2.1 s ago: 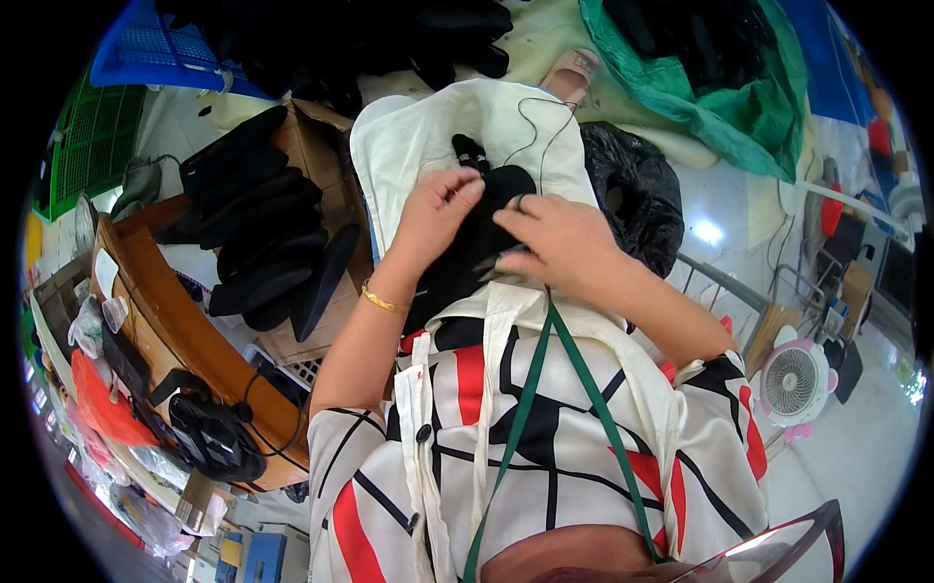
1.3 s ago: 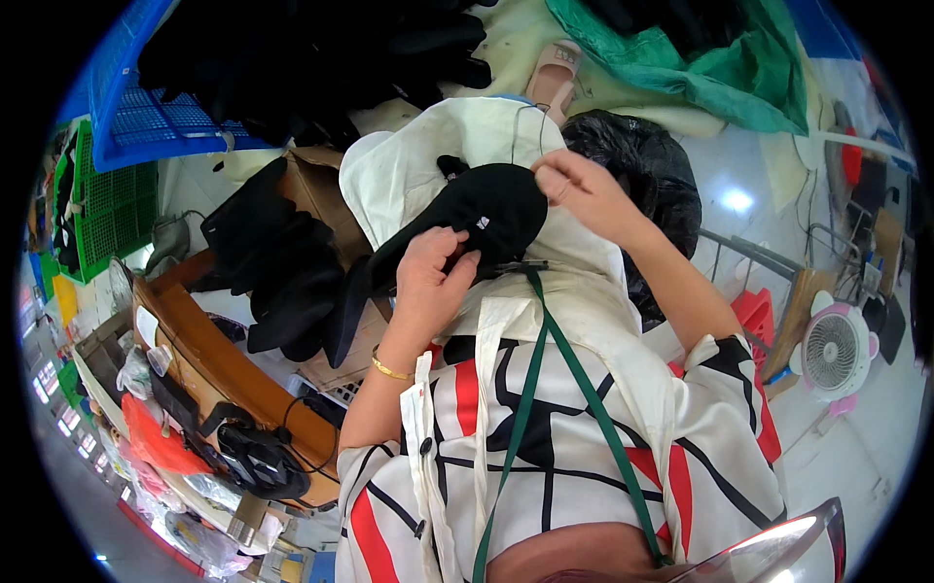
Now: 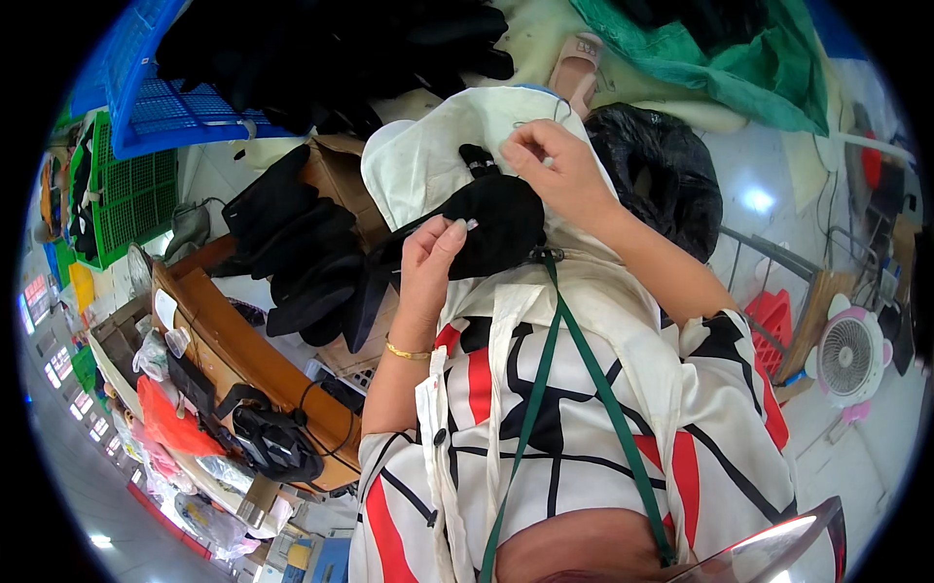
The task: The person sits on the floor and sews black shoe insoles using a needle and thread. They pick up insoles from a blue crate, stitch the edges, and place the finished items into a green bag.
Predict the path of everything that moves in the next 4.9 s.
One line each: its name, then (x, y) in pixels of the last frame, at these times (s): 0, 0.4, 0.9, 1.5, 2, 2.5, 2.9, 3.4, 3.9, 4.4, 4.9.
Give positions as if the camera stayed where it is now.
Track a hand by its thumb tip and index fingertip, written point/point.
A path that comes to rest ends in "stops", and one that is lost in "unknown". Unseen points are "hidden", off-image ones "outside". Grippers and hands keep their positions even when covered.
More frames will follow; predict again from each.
black cloth shoe with bow: (470, 230) (465, 233) (453, 157) (475, 168) (467, 178) (429, 200) (441, 211) (424, 209) (440, 225) (440, 238) (426, 250)
sewing needle with black thread: (514, 133) (512, 170) (506, 144) hidden hidden (459, 143) (428, 172) (563, 134) (625, 127) (505, 186) (464, 221)
left hand: (466, 231)/(458, 247) (456, 233)/(455, 242) (404, 182)/(441, 159) (414, 176)/(420, 172) (409, 149)/(398, 147) (410, 186)/(389, 174) (415, 196)/(403, 188) (404, 191)/(388, 180) (433, 221)/(420, 171) (474, 244)/(452, 256) (491, 255)/(476, 253)
right hand: (501, 154)/(511, 154) (513, 191)/(514, 189) (519, 152)/(508, 156) (509, 164)/(503, 185) (507, 169)/(497, 191) (468, 139)/(469, 142) (428, 200)/(441, 195) (574, 120)/(568, 129) (635, 119)/(630, 109) (491, 211)/(500, 194) (471, 233)/(482, 222)

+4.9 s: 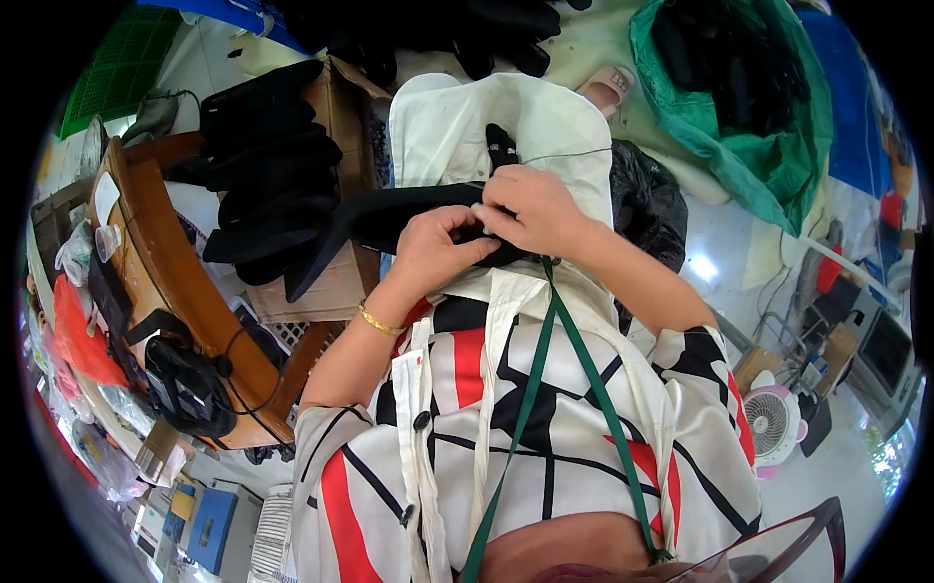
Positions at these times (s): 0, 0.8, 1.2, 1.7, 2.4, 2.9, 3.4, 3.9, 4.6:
black cloth shoe with bow: (426, 216) (432, 215) (435, 215) (439, 220) (481, 196) (493, 125) (548, 96) (550, 110) hidden
sewing needle with black thread: (480, 200) (493, 189) (500, 178) (497, 166) (551, 147) (541, 155) hidden hidden (701, 115)
left hand: (490, 243)/(473, 235) (494, 228)/(484, 236) (491, 218)/(488, 226) (495, 214)/(487, 221) (443, 168)/(468, 187) (426, 120)/(485, 99) (577, 209)/(582, 158) (518, 159)/(524, 161) (486, 181)/(487, 181)
right hand: (483, 214)/(499, 208) (490, 200)/(511, 203) (496, 190)/(513, 199) (493, 177)/(507, 187) (549, 151)/(547, 162) (536, 167)/(503, 169) (604, 135)/(538, 123) (605, 141)/(541, 130) (757, 120)/(737, 105)

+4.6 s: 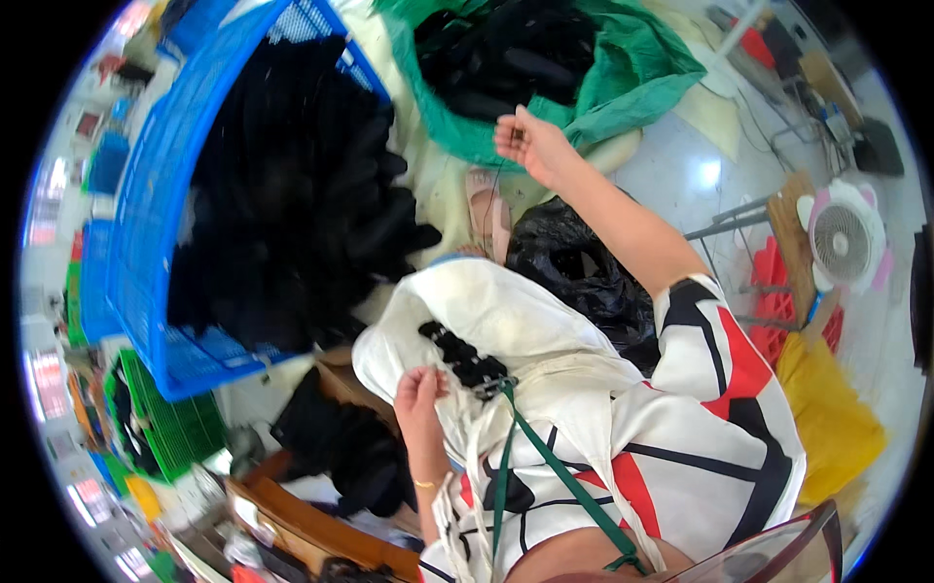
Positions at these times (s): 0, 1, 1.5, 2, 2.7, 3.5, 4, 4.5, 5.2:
small black bow with silver center: hidden (414, 340) (415, 338) (429, 365) (447, 384) (452, 411) (456, 418) (464, 422) (453, 415)
sewing needle with black thread: (498, 169) (468, 330) (467, 332) (434, 348) (443, 350) (458, 398) (462, 406) (468, 414) (457, 404)
left hand: (429, 373)/(433, 371) (362, 379)/(356, 392) (421, 344)/(404, 344) (424, 378)/(416, 367) (447, 386)/(450, 378) (456, 416)/(447, 403) (461, 422)/(451, 409) (470, 425)/(459, 415) (470, 415)/(461, 404)
right hand: (522, 112)/(504, 126) (473, 329)/(476, 325) (472, 334)/(477, 329) (435, 347)/(439, 346) (435, 358)/(455, 372) (474, 387)/(464, 390) (479, 394)/(469, 400) (480, 407)/(475, 409) (467, 402)/(462, 392)

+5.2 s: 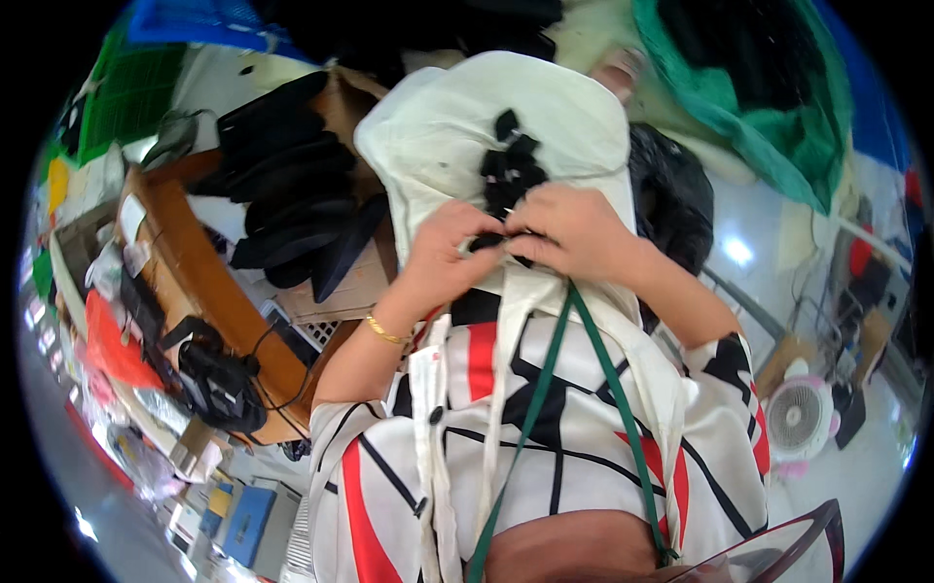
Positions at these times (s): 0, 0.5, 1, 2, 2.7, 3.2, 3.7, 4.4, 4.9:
black cloth shoe: (349, 248) (349, 248) (349, 248) (398, 253) (450, 206) stops
small black bow with silver center: (493, 242) (456, 212) (462, 200) (492, 205) (498, 171) (465, 194) (452, 207) stops
sewing needle with black thread: (506, 233) (623, 168) (633, 136) (516, 188) (515, 159) (472, 196) (457, 207) stops
left hand: (504, 254)/(504, 235) (463, 215)/(460, 203) (472, 209)/(464, 200) (389, 240)/(387, 239) (462, 237)/(454, 230) (430, 206)/(435, 206) (438, 206)/(436, 205) (440, 208)/(441, 207) (450, 210)/(453, 207)
right hand: (523, 241)/(524, 225) (675, 119)/(671, 126) (685, 123)/(685, 115) (509, 215)/(508, 200) (509, 188)/(504, 182) (484, 210)/(480, 198) (474, 219)/(470, 213) (473, 217)/(472, 214) (470, 210)/(476, 205)

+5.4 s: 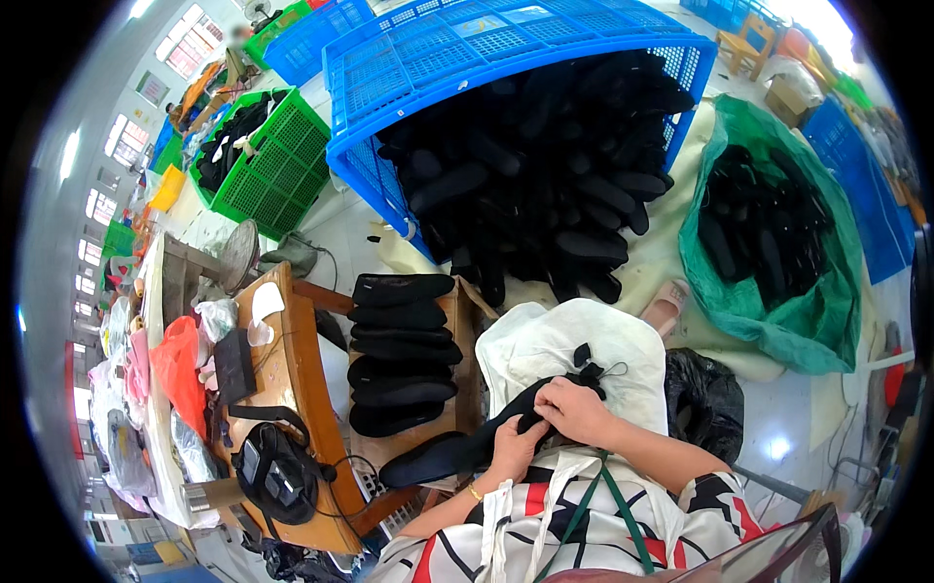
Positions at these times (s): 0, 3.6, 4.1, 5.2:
black cloth shoe: (511, 417) (584, 388) stops
sewing needle with black thread: hidden hidden (770, 448) (584, 419)
left hand: (546, 422)/(545, 417) (578, 413)/(579, 415) (577, 408)/(577, 412) (571, 409)/(573, 408)
right hand: (540, 406)/(543, 400) (878, 443)/(883, 423) (784, 439)/(781, 439) (596, 429)/(591, 422)

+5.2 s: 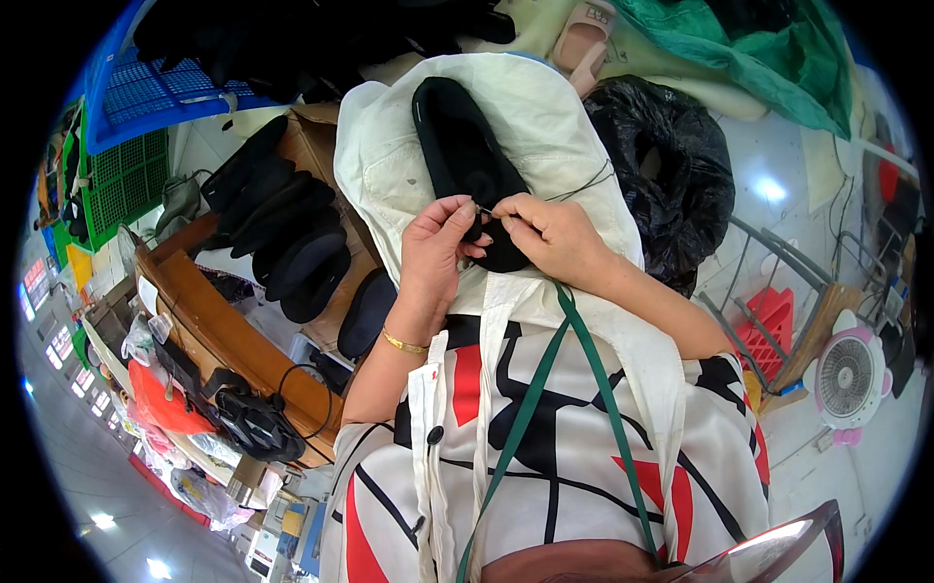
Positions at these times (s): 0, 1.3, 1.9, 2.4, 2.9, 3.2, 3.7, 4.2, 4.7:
black cloth shoe: (468, 168) (465, 163) (467, 162) (465, 164) (470, 168) (461, 162) (449, 178) stops
small black bow with silver center: (482, 216) (497, 217) (510, 215) (506, 216) (502, 226) (475, 219) (471, 225) (463, 263) (461, 263)
sewing needle with black thread: (490, 213) (511, 216) (526, 215) (517, 216) (512, 217) (466, 195) (466, 220) (617, 174) (838, 166)
left hand: (467, 205)/(473, 201) (491, 219)/(485, 208) (504, 223)/(498, 208) (503, 224)/(496, 211) (507, 233)/(501, 220) (476, 231)/(474, 212) (468, 237)/(467, 224) (458, 271)/(462, 251) (440, 271)/(459, 251)
right hand: (513, 223)/(503, 213) (513, 226)/(513, 229) (527, 227)/(513, 218) (514, 224)/(511, 220) (517, 178)/(503, 163) (483, 195)/(486, 187) (472, 221)/(481, 219) (652, 121)/(643, 133) (870, 176)/(864, 180)

